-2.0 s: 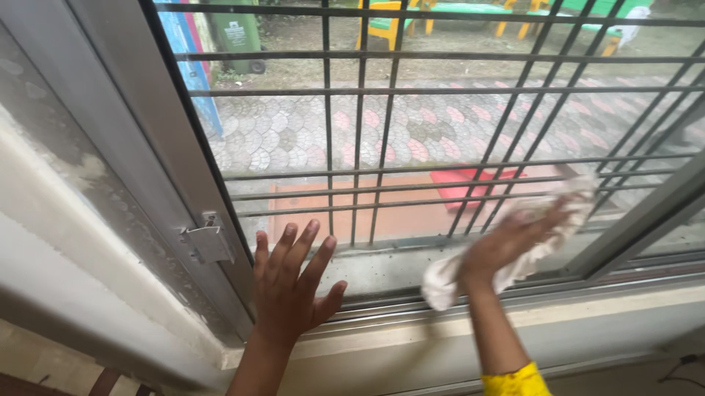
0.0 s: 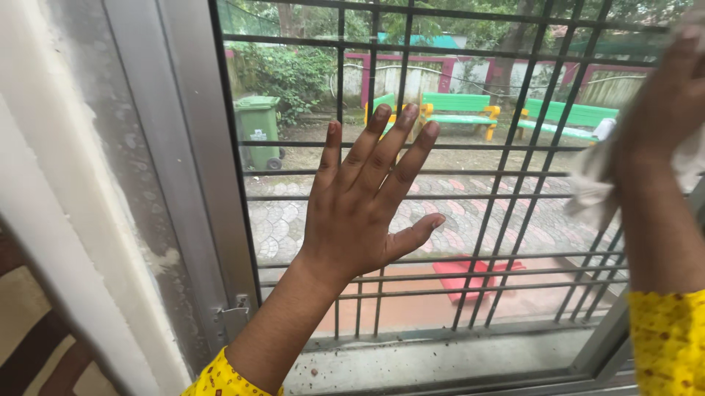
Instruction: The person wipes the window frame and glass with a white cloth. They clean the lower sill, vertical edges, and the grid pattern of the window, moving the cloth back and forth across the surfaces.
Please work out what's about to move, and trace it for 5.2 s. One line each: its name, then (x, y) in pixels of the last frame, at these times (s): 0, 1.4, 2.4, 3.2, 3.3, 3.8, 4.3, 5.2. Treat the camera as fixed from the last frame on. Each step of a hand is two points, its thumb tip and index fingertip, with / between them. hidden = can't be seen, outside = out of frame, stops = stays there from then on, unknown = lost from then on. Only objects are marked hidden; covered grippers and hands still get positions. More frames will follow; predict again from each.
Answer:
white cleaning cloth: hidden (398, 146) (697, 175) (450, 94) (440, 36) outside outside outside
left hand: (444, 212)/(431, 129) (348, 209)/(314, 132) (371, 211)/(359, 151) (366, 202)/(364, 133) (362, 176)/(358, 97) (347, 29)/outside (352, 18)/outside (363, 20)/outside

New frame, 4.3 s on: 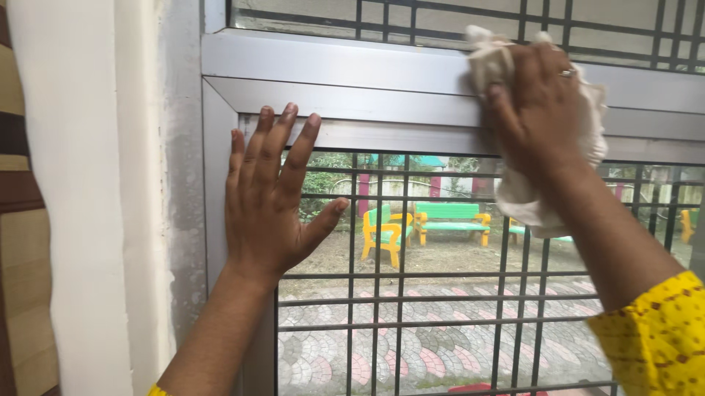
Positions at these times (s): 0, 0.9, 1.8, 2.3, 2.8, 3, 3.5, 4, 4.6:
white cleaning cloth: (540, 123) (684, 186) (347, 204) (301, 279) (347, 361) (385, 293) (539, 266) (602, 333) (373, 357)
left hand: (348, 202)/(316, 123) (355, 203)/(324, 124) (282, 284)/(254, 205) (268, 385)/(240, 312) outside/(294, 352) outside/(334, 340) (394, 374)/(376, 320) (396, 381)/(375, 322) outside
right hand: (495, 89)/(512, 54) (681, 126)/outside (293, 181)/(317, 128) (254, 285)/(259, 235) (297, 375)/(292, 335) (343, 307)/(340, 265) (499, 253)/(519, 205) (606, 268)/(599, 265) (332, 357)/(354, 318)

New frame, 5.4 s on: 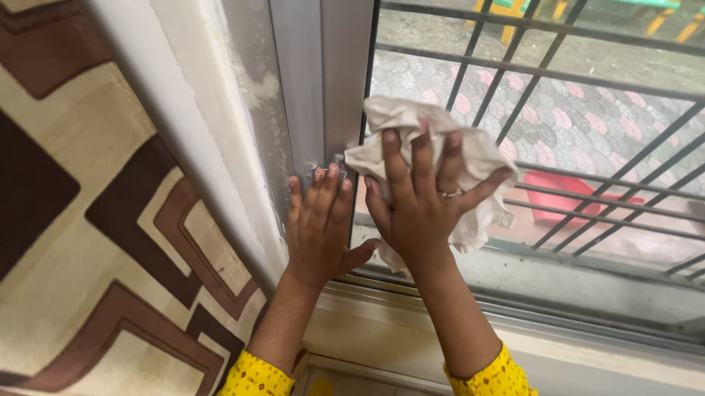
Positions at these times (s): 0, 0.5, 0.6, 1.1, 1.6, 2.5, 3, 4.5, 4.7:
white cleaning cloth: (432, 171) (401, 294) (411, 289) (575, 291) (387, 300) (426, 307) (544, 335) (634, 284) outside
left hand: (379, 240)/(344, 184) (368, 292)/(336, 239) (369, 295)/(335, 241) (387, 304)/(367, 254) (383, 322)/(384, 261) (392, 309)/(394, 256) (388, 299)/(385, 257) (529, 326)/(540, 273) (530, 321)/(543, 270)
right hand: (374, 181)/(393, 143) (361, 298)/(370, 282) (365, 293)/(372, 273) (543, 273)/(634, 281) (348, 294)/(364, 269) (422, 296)/(472, 301) (570, 321)/(601, 329) (563, 276)/(597, 254) outside

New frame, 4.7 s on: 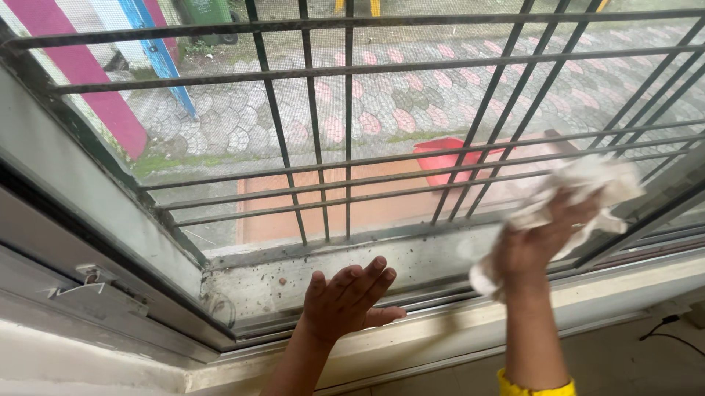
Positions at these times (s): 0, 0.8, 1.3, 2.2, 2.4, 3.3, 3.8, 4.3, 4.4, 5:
white cleaning cloth: (562, 215) (519, 272) (529, 209) (458, 115) outside outside (183, 74) outside outside outside
left hand: (406, 309)/(391, 269) (405, 302)/(394, 260) (407, 302)/(395, 255) (325, 240)/(273, 159) (222, 112)/outside (61, 82)/outside (18, 117)/outside (42, 105)/outside (61, 96)/outside (59, 94)/outside
right hand: (515, 219)/(583, 195) (536, 255)/(562, 251) (527, 192)/(590, 174) (381, 140)/(385, 67) outside unknown

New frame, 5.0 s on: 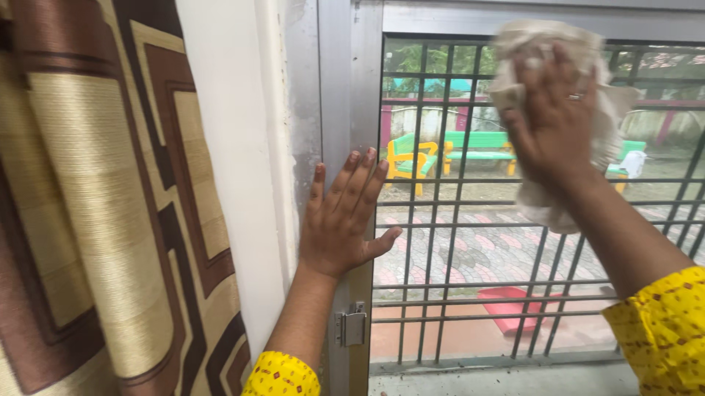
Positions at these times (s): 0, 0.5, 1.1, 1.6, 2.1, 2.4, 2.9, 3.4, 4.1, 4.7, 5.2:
white cleaning cloth: (562, 116) (627, 137) (429, 130) (423, 261) (581, 195) (580, 277) (411, 308) (568, 315) (410, 344) (609, 318) (465, 338)
left hand: (404, 225)/(384, 164) (408, 225)/(386, 163) (404, 225)/(381, 161) (385, 213)/(383, 165) (389, 280)/(369, 237) (390, 329)/(365, 291) (378, 382)/(331, 329) (385, 377)/(339, 323) outside/(346, 342) (388, 387)/(344, 340) (388, 395)/(350, 351)
right hand: (509, 104)/(522, 51) (625, 88)/(662, 65) (382, 128)/(401, 75) (381, 269)/(381, 229) (539, 182)/(572, 145) (571, 252)/(608, 236) (371, 319)/(363, 296) (535, 306)/(559, 277) (383, 360)/(370, 333) (598, 304)/(642, 291) (426, 338)/(435, 310)

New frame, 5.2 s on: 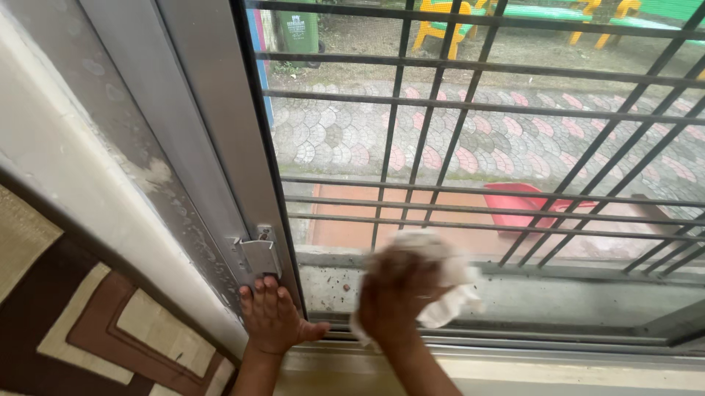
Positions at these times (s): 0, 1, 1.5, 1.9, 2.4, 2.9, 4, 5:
white cleaning cloth: (419, 284) (565, 305) (354, 311) (368, 339) (507, 348) (379, 360) (457, 354) (411, 216)
left hand: (326, 326)/(280, 290) (326, 329)/(284, 284) (322, 351)/(275, 295) (324, 346)/(275, 292) (350, 367)/(324, 326) (341, 365)/(328, 323) (342, 355)/(331, 312) (351, 310)/(302, 261)
right hand: (376, 277)/(391, 251) (559, 289)/(624, 295) (321, 321)/(313, 303) (340, 350)/(328, 333) (466, 347)/(477, 326) (339, 372)/(333, 349) (449, 339)/(496, 337) (363, 240)/(345, 209)

